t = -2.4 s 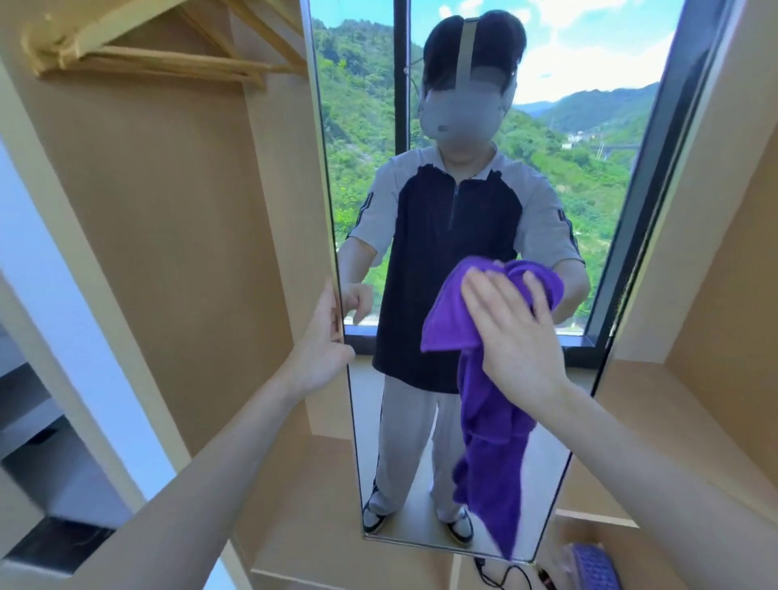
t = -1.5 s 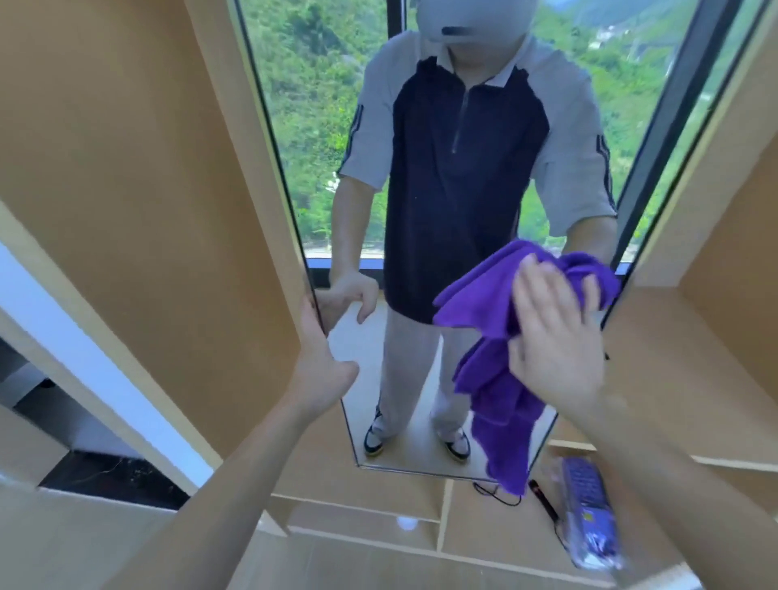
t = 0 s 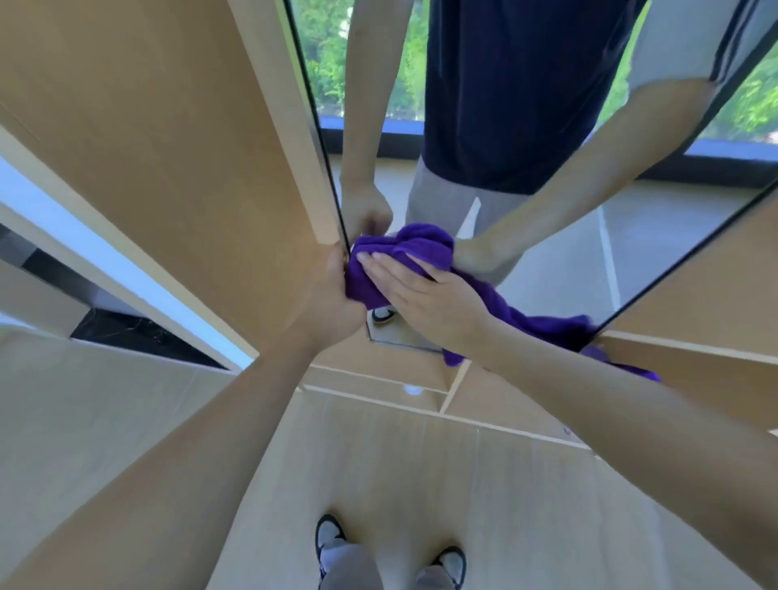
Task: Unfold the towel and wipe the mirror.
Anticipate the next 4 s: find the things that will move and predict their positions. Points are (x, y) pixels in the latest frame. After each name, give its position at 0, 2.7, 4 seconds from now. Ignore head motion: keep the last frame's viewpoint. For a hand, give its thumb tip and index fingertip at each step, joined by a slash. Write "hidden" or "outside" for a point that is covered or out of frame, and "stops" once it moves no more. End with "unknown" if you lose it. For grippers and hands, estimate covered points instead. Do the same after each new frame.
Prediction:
purple towel: (419, 274) (417, 370) (516, 279)
full-length mirror: (511, 122) (489, 219) outside
left hand: (362, 296)/(372, 242) (361, 333)/(371, 307) (358, 176)/(346, 75)
right hand: (399, 286)/(367, 255) (434, 374)/(421, 364) (573, 274)/(574, 222)

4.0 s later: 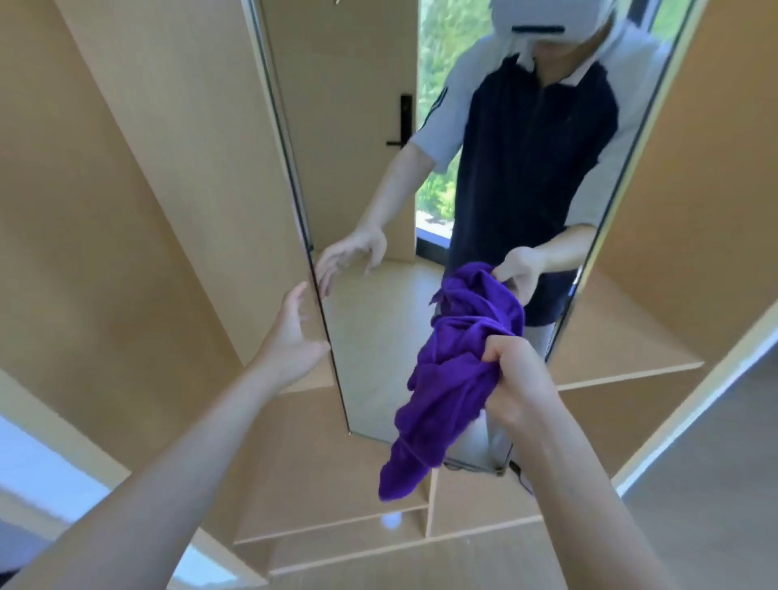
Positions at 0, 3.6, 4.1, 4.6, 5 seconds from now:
purple towel: (452, 380) (620, 297) hidden hidden hidden
full-length mirror: (456, 207) (470, 152) hidden hidden hidden
left hand: (326, 341)/(303, 282) (401, 192)/(307, 121) unknown
right hand: (481, 367)/(469, 337) (645, 181)/(672, 164) unknown

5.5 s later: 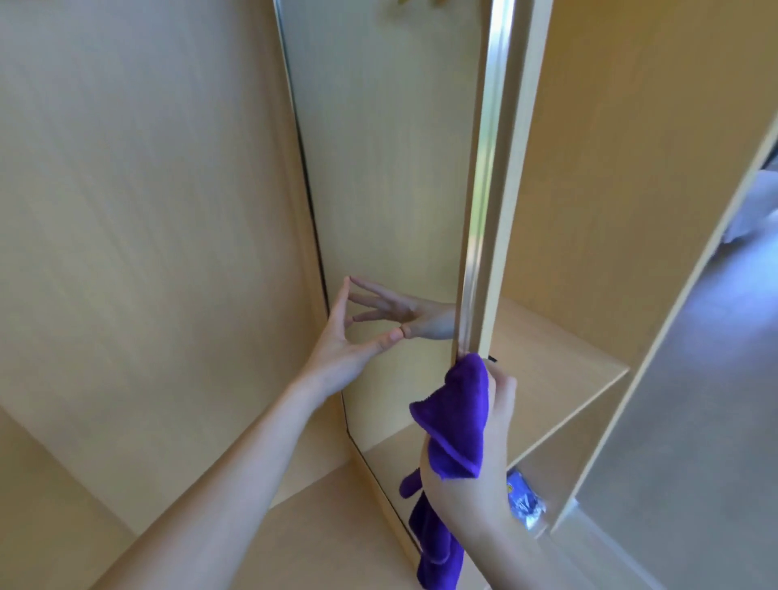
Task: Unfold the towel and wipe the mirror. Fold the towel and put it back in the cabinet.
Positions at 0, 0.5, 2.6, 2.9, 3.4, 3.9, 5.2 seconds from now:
purple towel: hidden hidden (171, 494) (243, 552) (252, 554) (237, 559) (233, 515)

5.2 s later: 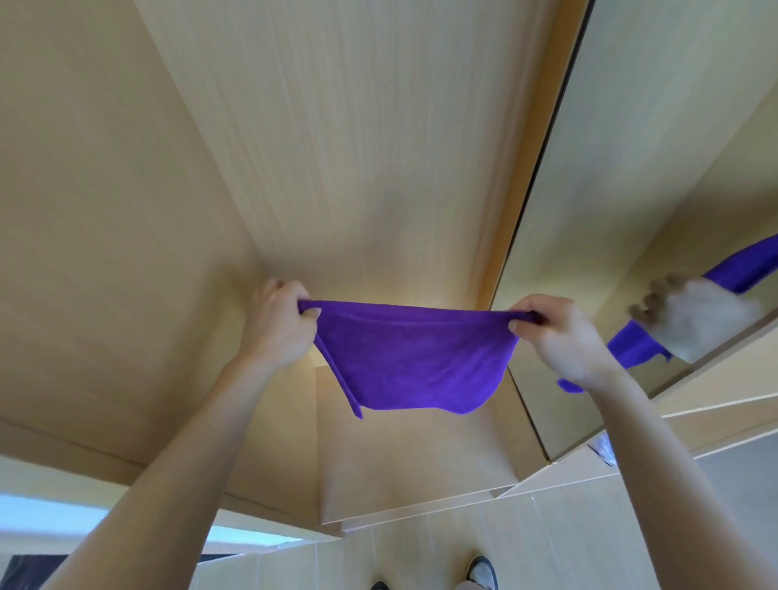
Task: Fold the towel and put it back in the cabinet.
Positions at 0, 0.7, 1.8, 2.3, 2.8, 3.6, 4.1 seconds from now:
purple towel: (416, 353) (411, 404) (423, 332) (400, 363) (413, 377) (425, 434) (403, 391)
left hand: (308, 303)/(305, 305) (423, 350)/(401, 332) (350, 281)/(346, 270) (309, 286)/(319, 286) (398, 369)/(418, 373) (381, 431)/(390, 422) (368, 407)/(372, 399)
right hand: (516, 325)/(508, 326) (446, 327)/(414, 320) (475, 312)/(461, 305) (441, 338)/(459, 352) (444, 307)/(458, 317) (459, 425)/(448, 416) (436, 387)/(428, 383)

